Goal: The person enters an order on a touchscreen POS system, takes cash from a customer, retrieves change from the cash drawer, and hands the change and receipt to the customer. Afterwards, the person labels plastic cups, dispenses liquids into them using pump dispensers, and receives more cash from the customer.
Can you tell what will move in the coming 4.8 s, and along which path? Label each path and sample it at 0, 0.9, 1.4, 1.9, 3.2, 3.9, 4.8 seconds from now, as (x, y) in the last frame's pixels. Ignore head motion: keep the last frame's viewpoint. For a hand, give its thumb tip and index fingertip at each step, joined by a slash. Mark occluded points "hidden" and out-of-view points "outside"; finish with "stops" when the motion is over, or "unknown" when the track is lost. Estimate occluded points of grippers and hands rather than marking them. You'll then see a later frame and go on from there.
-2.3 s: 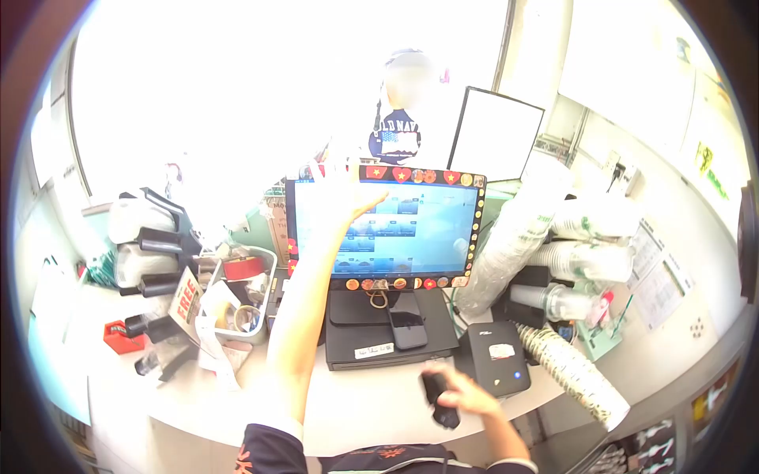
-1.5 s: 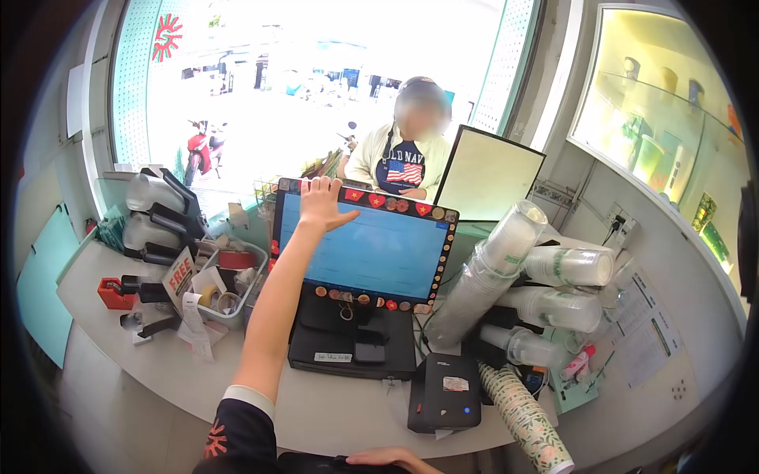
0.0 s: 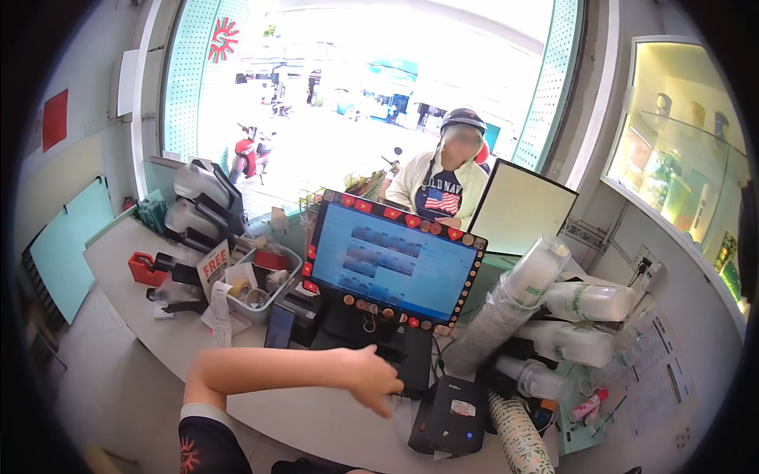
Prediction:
left hand: (386, 417)/(389, 391) outside outside (308, 413)/(319, 406) (332, 419)/(337, 419) stops
right hand: outside outside outside (384, 459)/(362, 436) (342, 398)/(331, 393) (328, 416)/(331, 407) (342, 393)/(348, 401)

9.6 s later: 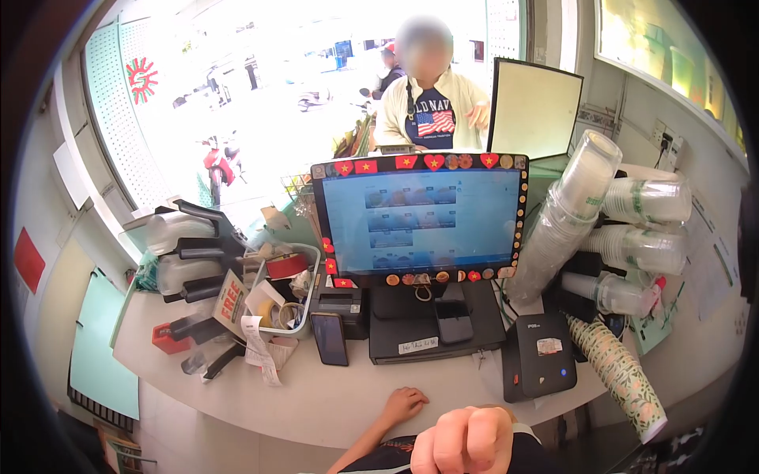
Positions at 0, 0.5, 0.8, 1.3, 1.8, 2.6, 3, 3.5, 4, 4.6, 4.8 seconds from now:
left hand: (421, 404)/(425, 402) (421, 405)/(426, 403) (421, 404)/(425, 402) (421, 404)/(425, 403) (420, 400)/(426, 398) (382, 260)/(385, 253) (394, 296)/(401, 291) (394, 283)/(398, 273) (368, 243)/(375, 233) (378, 258)/(383, 253) (383, 269)/(388, 265)
right hand: outside/(483, 469) outside outside outside outside outside outside outside outside outside outside

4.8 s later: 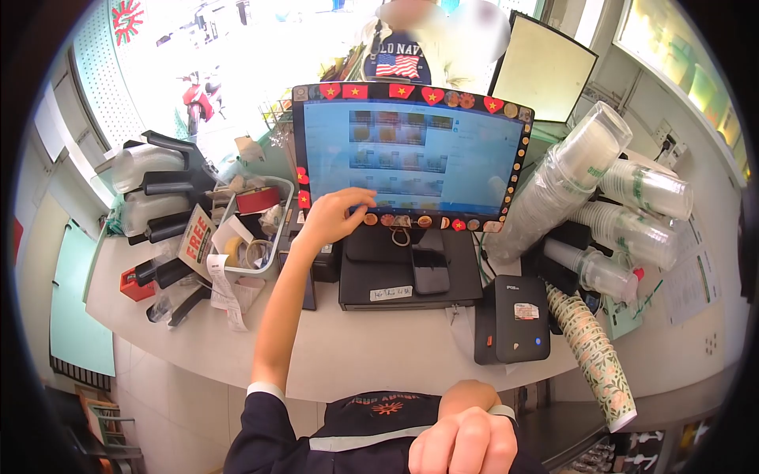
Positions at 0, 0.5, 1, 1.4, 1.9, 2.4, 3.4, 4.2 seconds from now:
left hand: (362, 206)/(368, 203) (359, 192)/(365, 184) (356, 190)/(363, 183) (364, 199)/(371, 197) (363, 188)/(371, 180) (362, 197)/(371, 190) (384, 206)/(391, 198) (477, 174)/(480, 172)

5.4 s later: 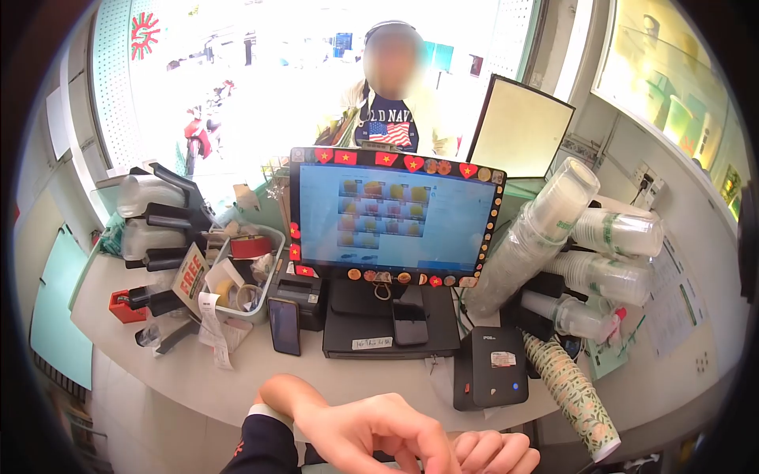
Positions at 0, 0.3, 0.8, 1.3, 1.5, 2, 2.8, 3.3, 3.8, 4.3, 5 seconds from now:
left hand: outside outside outside (377, 393)/(377, 389) (372, 387)/(372, 385) (370, 386)/(371, 384) (368, 386)/(367, 385) (368, 384)/(366, 385) (369, 385)/(368, 385) (372, 384)/(370, 384) (383, 393)/(379, 395)
right hand: outside outside outside (379, 393)/(382, 383) (371, 390)/(375, 379) (367, 390)/(371, 381) (365, 390)/(370, 381) (366, 388)/(370, 382) (367, 388)/(370, 381) (368, 389)/(371, 383) (378, 401)/(378, 391)

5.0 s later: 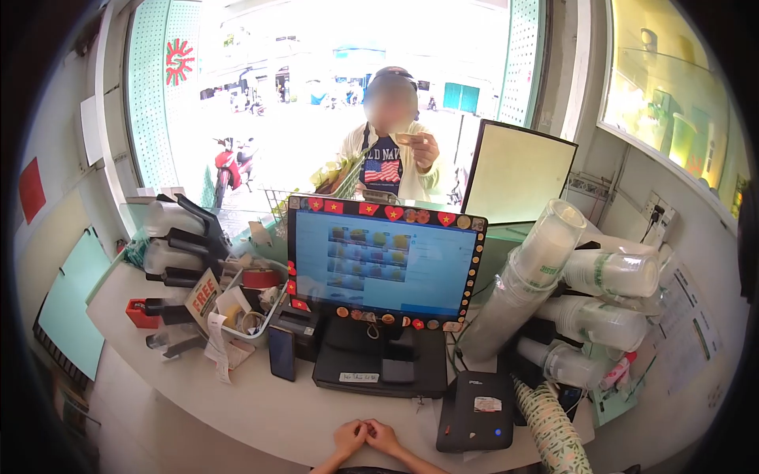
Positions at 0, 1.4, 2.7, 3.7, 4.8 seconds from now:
left hand: (365, 425)/(363, 426) (393, 426)/(393, 422) (357, 422)/(358, 422) stops
right hand: (362, 432)/(363, 423) (388, 426)/(387, 418) (358, 426)/(363, 422) stops

